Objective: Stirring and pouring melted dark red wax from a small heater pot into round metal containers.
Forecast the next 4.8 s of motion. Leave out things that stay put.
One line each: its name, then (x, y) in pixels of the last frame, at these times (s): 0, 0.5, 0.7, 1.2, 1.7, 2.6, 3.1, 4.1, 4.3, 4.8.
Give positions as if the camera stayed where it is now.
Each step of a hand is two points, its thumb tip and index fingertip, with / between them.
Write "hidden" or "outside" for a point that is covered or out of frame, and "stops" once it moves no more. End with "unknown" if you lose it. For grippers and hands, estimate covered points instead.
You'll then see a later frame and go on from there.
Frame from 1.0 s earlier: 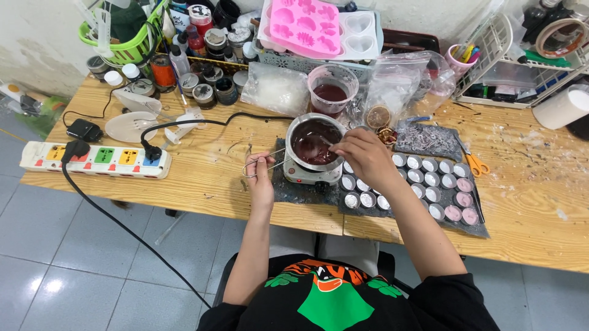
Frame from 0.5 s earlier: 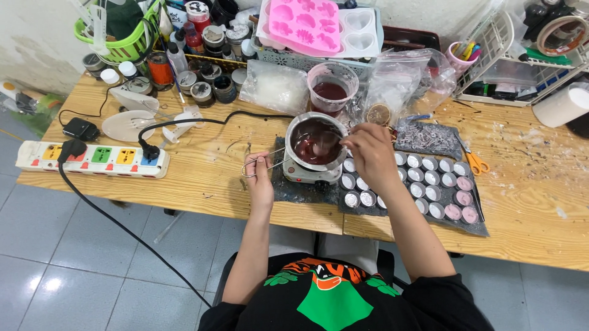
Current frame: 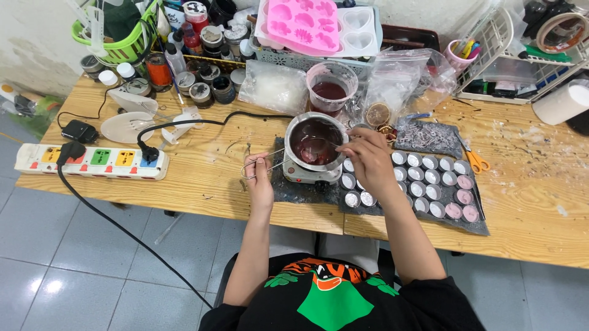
metal spoon: (331, 144) (338, 148) (338, 154) (340, 132) (337, 142) (345, 130) (326, 134) (331, 136) stops
left hand: (261, 159)/(267, 157) (261, 159)/(267, 156) (261, 159)/(266, 156) (261, 159)/(267, 156) (263, 159)/(267, 156) (262, 159)/(268, 156) (247, 140)/(258, 143) (240, 139)/(253, 150) stops
right hand: (346, 150)/(341, 147) (355, 149)/(350, 151) (355, 141)/(347, 147) (358, 134)/(351, 134) (343, 146)/(343, 142) (357, 142)/(354, 141) (341, 141)/(334, 134) (350, 145)/(339, 139) (354, 145)/(336, 135) (352, 148)/(341, 141)

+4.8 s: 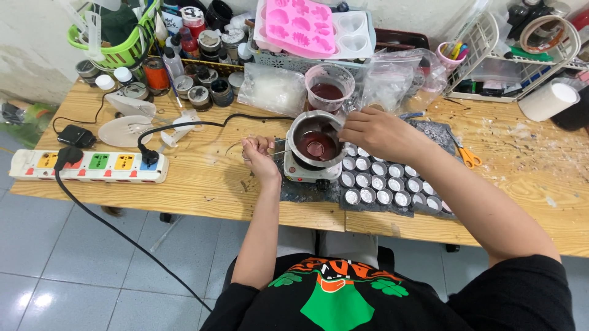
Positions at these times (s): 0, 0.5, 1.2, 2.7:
metal spoon: (335, 132) (334, 130) (373, 120) (363, 143)
right hand: (355, 143)/(343, 136) (350, 140)/(340, 132) (406, 124)/(396, 124) (400, 155)/(391, 154)

